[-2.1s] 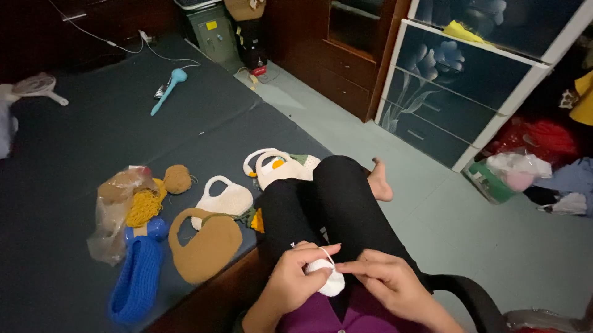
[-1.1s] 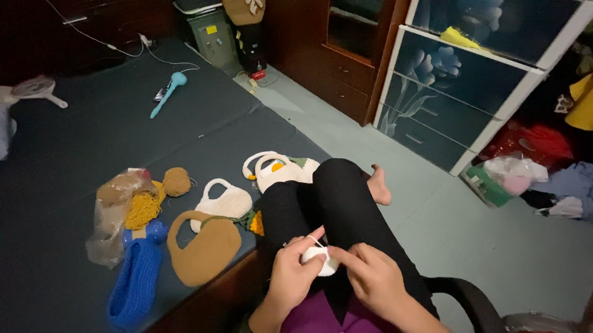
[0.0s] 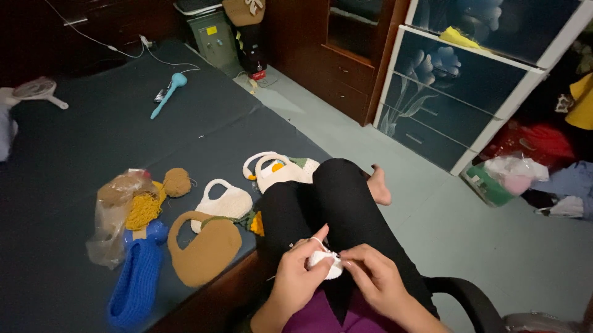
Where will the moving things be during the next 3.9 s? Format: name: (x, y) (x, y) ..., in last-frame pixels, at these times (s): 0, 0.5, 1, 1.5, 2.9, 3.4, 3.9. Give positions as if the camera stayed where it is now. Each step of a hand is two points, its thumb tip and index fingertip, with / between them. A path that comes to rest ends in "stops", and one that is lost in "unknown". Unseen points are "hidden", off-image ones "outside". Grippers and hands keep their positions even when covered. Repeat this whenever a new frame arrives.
small white crochet piece: (325, 265) (319, 277) (330, 279) (325, 274) (322, 269) (323, 265) (318, 280)
left hand: (329, 261)/(329, 258) (322, 270)/(335, 240) (333, 274)/(343, 245) (324, 269)/(337, 242) (318, 265)/(333, 236) (327, 261)/(325, 226) (318, 274)/(334, 242)
right hand: (347, 264)/(341, 259) (354, 272)/(346, 267) (350, 272)/(335, 262) (361, 275)/(334, 266) (342, 267)/(324, 253) (344, 262)/(343, 254) (350, 271)/(343, 268)

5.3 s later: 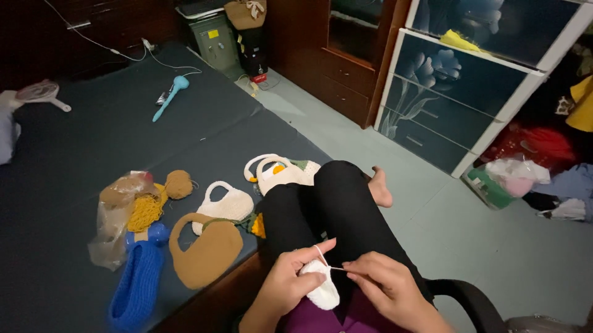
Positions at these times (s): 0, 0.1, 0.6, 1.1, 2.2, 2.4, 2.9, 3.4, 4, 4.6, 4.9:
small white crochet piece: (322, 284) (318, 286) (333, 279) (333, 278) (323, 272) (325, 266) (320, 260) (315, 270) (321, 248) (320, 282) (319, 288)
left hand: (322, 277)/(336, 242) (320, 277)/(336, 246) (334, 276)/(344, 248) (328, 283)/(345, 248) (327, 271)/(335, 268) (329, 264)/(335, 264) (328, 266)/(325, 265) (316, 266)/(327, 248) (334, 263)/(340, 244) (319, 280)/(325, 273) (322, 287)/(340, 253)
right hand: (353, 275)/(344, 269) (353, 277)/(345, 272) (354, 271)/(340, 263) (358, 272)/(341, 267) (368, 274)/(339, 267) (365, 272)/(340, 263) (342, 267)/(331, 262) (349, 271)/(330, 261) (342, 264)/(332, 261) (355, 275)/(344, 268) (356, 276)/(344, 274)

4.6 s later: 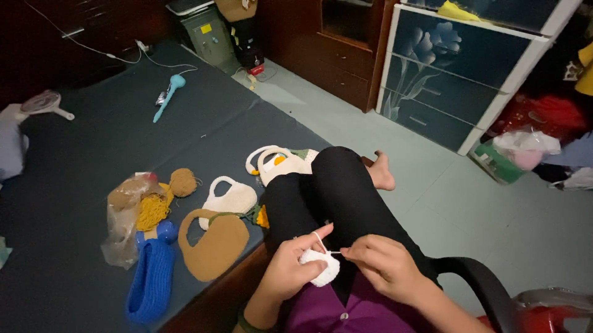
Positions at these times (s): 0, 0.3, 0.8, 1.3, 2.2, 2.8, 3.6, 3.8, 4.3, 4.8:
small white crochet piece: (322, 267) (320, 273) (326, 267) (323, 267) (323, 248) (322, 267) (320, 265) (319, 268) (318, 271) (315, 274)
left hand: (321, 265)/(326, 258) (323, 272)/(340, 238) (327, 261)/(339, 237) (325, 266)/(328, 265) (329, 248)/(328, 234) (323, 262)/(331, 232) (324, 262)/(326, 252) (323, 263)/(330, 225) (323, 269)/(339, 236) (318, 271)/(338, 238)
right hand: (355, 258)/(343, 252) (356, 259)/(344, 257) (354, 261)/(336, 255) (367, 262)/(338, 260) (343, 253)/(335, 248) (347, 258)/(327, 250) (345, 256)/(338, 252) (348, 257)/(339, 253) (354, 261)/(345, 261) (352, 263)/(345, 265)

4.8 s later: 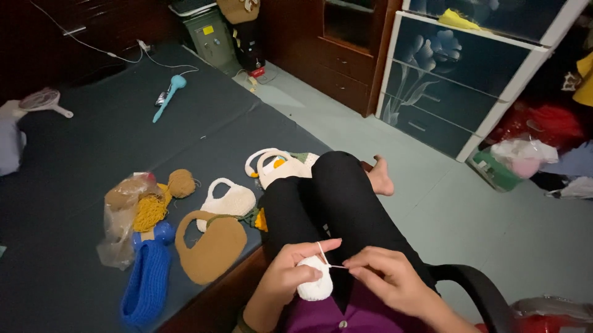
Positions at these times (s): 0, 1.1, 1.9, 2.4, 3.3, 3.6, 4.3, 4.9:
small white crochet piece: (315, 278) (322, 265) (318, 262) (318, 242) (326, 268) (323, 275) (319, 279) (329, 277)
thin metal crochet hook: (341, 267) hidden hidden (342, 259) (349, 257) (342, 260) (342, 265) (346, 264)
left hand: (318, 276)/(338, 243) (328, 266)/(337, 241) (318, 258)/(324, 226) (335, 256)/(341, 236) (332, 266)/(329, 261) (326, 273)/(322, 269) (322, 278)/(325, 272) (333, 275)/(346, 242)
right hand: (353, 269)/(345, 270) (368, 270)/(337, 261) (355, 264)/(332, 252) (347, 261)/(333, 255) (349, 264)/(350, 248) (352, 267)/(346, 262) (353, 269)/(347, 266) (352, 269)/(339, 257)

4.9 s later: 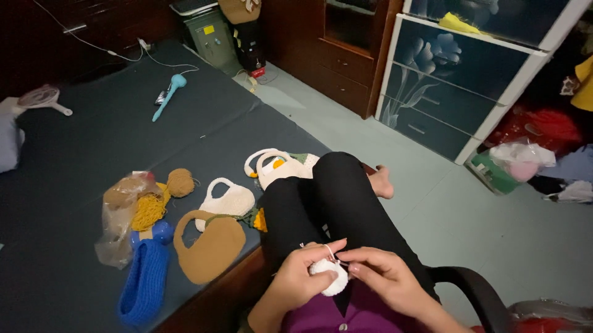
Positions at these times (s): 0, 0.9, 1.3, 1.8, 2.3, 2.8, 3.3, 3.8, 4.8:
small white crochet piece: (329, 277) (322, 263) (315, 238) (317, 255) (320, 258) (326, 259) (322, 268) (319, 272) (331, 270)
thin metal crochet hook: (346, 265) hidden hidden hidden hidden (342, 249) (341, 254) (342, 258) (346, 258)
left hand: (333, 275)/(346, 242) (328, 264)/(339, 243) (326, 247)/(323, 227) (319, 251)/(326, 223) (331, 257)/(338, 236) (331, 254)/(330, 220) (329, 265)/(338, 232) (324, 268)/(341, 237) (334, 266)/(345, 243)
right hand: (352, 269)/(339, 257) (364, 267)/(337, 258) (341, 254)/(331, 246) (357, 254)/(332, 244) (346, 259)/(328, 248) (348, 254)/(341, 247) (358, 261)/(346, 255) (353, 264)/(346, 259) (354, 261)/(339, 250)

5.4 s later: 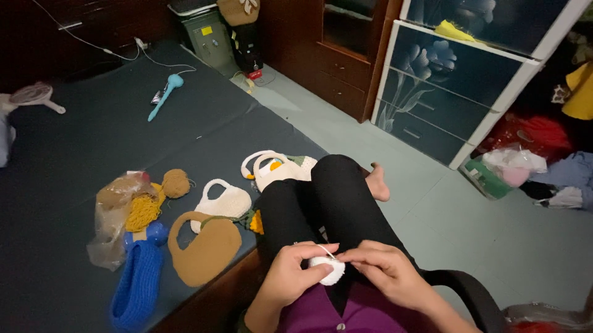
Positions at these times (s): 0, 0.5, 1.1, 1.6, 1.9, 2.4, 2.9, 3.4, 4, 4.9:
small white crochet piece: (328, 269) (318, 259) (321, 251) (319, 266) (319, 260) (322, 256) (319, 268) (322, 271) (325, 270) (325, 250)
thin metal crochet hook: (340, 260) hidden hidden (337, 259) (340, 258) (338, 248) (338, 255) (344, 262) hidden hidden
left hand: (330, 268)/(338, 250) (326, 260)/(334, 252) (326, 247)/(322, 222) (321, 262)/(331, 234) (330, 256)/(335, 236) (331, 253)/(325, 222) (326, 265)/(330, 231) (326, 269)/(339, 240) (328, 270)/(339, 255) (330, 251)/(326, 225)
right hand: (356, 262)/(338, 259) (360, 264)/(337, 256) (339, 249)/(331, 243) (345, 263)/(328, 249) (346, 261)/(330, 251) (343, 254)/(338, 246) (350, 262)/(343, 258) (352, 263)/(339, 254) (362, 266)/(337, 265) (343, 255)/(333, 247)

